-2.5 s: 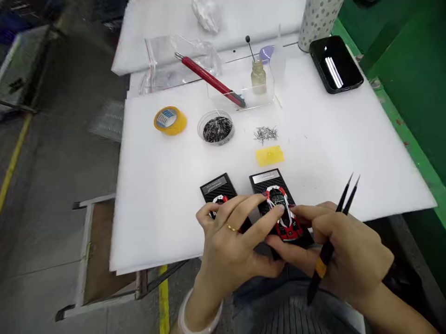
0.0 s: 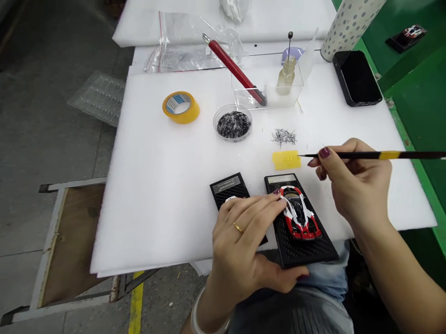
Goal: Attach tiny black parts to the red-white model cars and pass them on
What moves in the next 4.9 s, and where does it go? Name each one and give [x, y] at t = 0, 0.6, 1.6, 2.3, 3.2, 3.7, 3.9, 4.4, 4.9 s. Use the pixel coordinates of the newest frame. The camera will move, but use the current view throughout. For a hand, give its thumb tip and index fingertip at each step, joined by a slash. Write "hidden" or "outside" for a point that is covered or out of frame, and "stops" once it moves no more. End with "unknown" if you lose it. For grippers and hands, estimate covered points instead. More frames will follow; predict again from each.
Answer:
black tweezers with yellow band: [376, 155] [346, 153] [362, 204] [353, 208] [354, 210] [357, 211] [360, 212] [367, 212] [369, 212]
left hand: [327, 279]/[288, 205] [319, 271]/[282, 207] [323, 273]/[283, 204] [320, 274]/[282, 203] stops
right hand: [317, 147]/[323, 159] [298, 147]/[306, 157] [339, 196]/[352, 214] [329, 201]/[335, 209] [326, 201]/[332, 209] [329, 206]/[336, 210] [330, 204]/[338, 210] stops

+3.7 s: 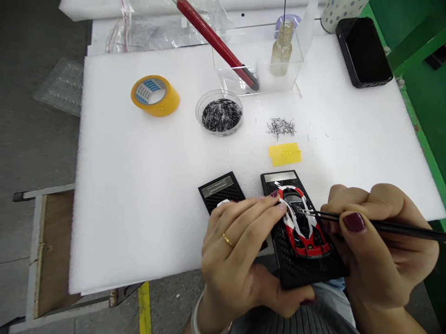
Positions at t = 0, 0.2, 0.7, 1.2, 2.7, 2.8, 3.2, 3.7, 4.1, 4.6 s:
black tweezers with yellow band: [383, 225] [386, 226] [398, 227] [400, 227] [381, 257] [378, 255] [374, 253] [410, 229] [403, 228] [401, 229]
red-white model car on black base: [303, 226] [304, 227] [304, 226] [304, 227] [305, 220] [307, 218] [311, 220] [336, 218] [335, 226] [333, 228]
right hand: [343, 215]/[355, 224] [344, 212]/[357, 222] [339, 212]/[358, 224] [342, 210]/[358, 225] [336, 240]/[342, 234] [335, 240]/[341, 236] [320, 243]/[350, 250] [353, 218]/[381, 216] [349, 229]/[381, 220] [349, 234]/[379, 224]

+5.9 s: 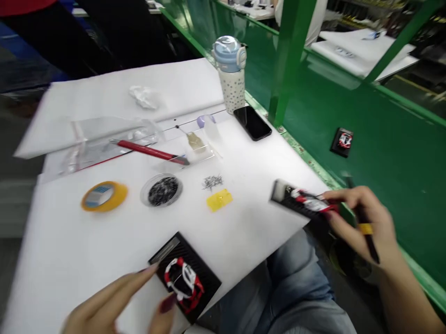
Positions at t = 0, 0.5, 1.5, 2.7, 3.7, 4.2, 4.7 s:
black tweezers with yellow band: [362, 221] [407, 175] [202, 138] hidden [229, 143] [228, 144] [228, 159]
red-white model car on black base: [185, 276] [199, 269] [221, 257] [224, 258] [212, 267] [210, 267] [208, 268]
right hand: [326, 210]/[347, 208] [381, 169]/[405, 171] [184, 133]/[195, 139] unknown

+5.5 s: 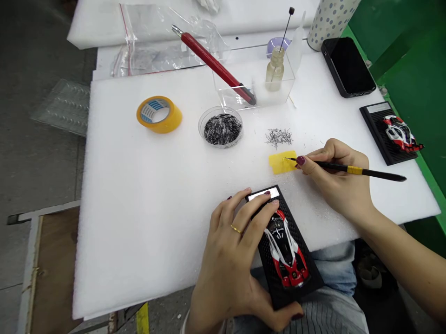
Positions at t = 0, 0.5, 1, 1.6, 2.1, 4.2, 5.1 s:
black tweezers with yellow band: [346, 169] [355, 166] [365, 216] [351, 224] [349, 225] [394, 233] outside
red-white model car on black base: [284, 247] [284, 247] [289, 243] [289, 243] [288, 244] [291, 243] outside
left hand: [308, 317]/[279, 205] [315, 328]/[277, 204] [279, 238]/[270, 198] [278, 236]/[271, 199] [275, 234]/[271, 197] [334, 320]/[277, 201] [307, 295]/[250, 207]
right hand: [292, 157]/[313, 169] [302, 152]/[321, 166] [324, 210]/[344, 223] [316, 227]/[332, 234] [313, 225]/[331, 234] [350, 247]/[336, 234] outside

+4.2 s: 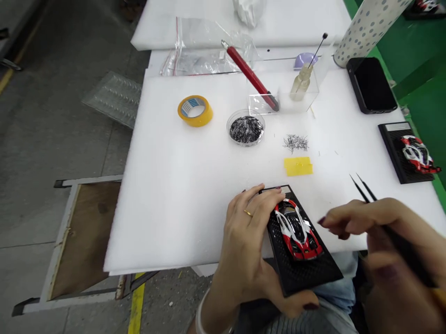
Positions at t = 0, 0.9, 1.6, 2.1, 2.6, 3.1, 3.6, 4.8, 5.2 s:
black tweezers with yellow band: [394, 234] outside [353, 282] [337, 81] [429, 206] [396, 209] outside [390, 119] [343, 110]
red-white model car on black base: [298, 237] outside outside outside hidden hidden hidden hidden hidden
red-white model car on black base: [410, 152] [410, 152] [307, 225] [295, 238] [298, 239] [296, 238] [295, 239] [290, 232] [291, 233]
thin glue needle with dark knob: [318, 49] [318, 49] [318, 49] [333, 106] [356, 198] [336, 194] [398, 85] [314, 50] [314, 50]
left hand: [331, 306]/[288, 199] [308, 283]/[269, 196] [302, 246]/[306, 213] [295, 280]/[280, 203] [313, 309]/[266, 197] [320, 321]/[265, 196] [314, 318]/[279, 205] [292, 263]/[289, 216] [295, 268]/[289, 216]
right hand: [353, 240]/[341, 232] outside [334, 252]/[333, 261] [310, 68]/[315, 73] [364, 162]/[382, 198] [336, 169]/[355, 196] [421, 23]/[401, 80] [333, 118]/[334, 120] [305, 131]/[321, 130]

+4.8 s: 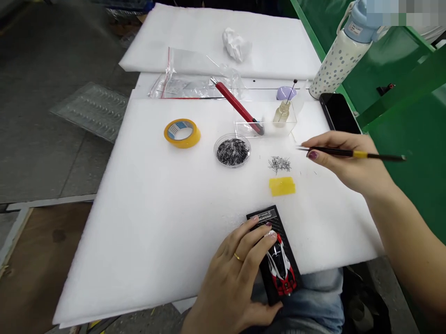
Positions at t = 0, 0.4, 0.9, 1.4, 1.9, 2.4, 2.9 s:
black tweezers with yellow band: [351, 153] [318, 138] [316, 137] [317, 138] [317, 142] [332, 153] [336, 195]
red-white model car on black base: [276, 254] [278, 251] [278, 247] [279, 248] [278, 246] [278, 246] [279, 254]
right hand: [307, 150]/[309, 148] [287, 154]/[300, 154] [286, 154]/[297, 154] [288, 155]/[298, 154] [291, 158]/[298, 159] [293, 162]/[308, 167] [294, 183]/[308, 192]

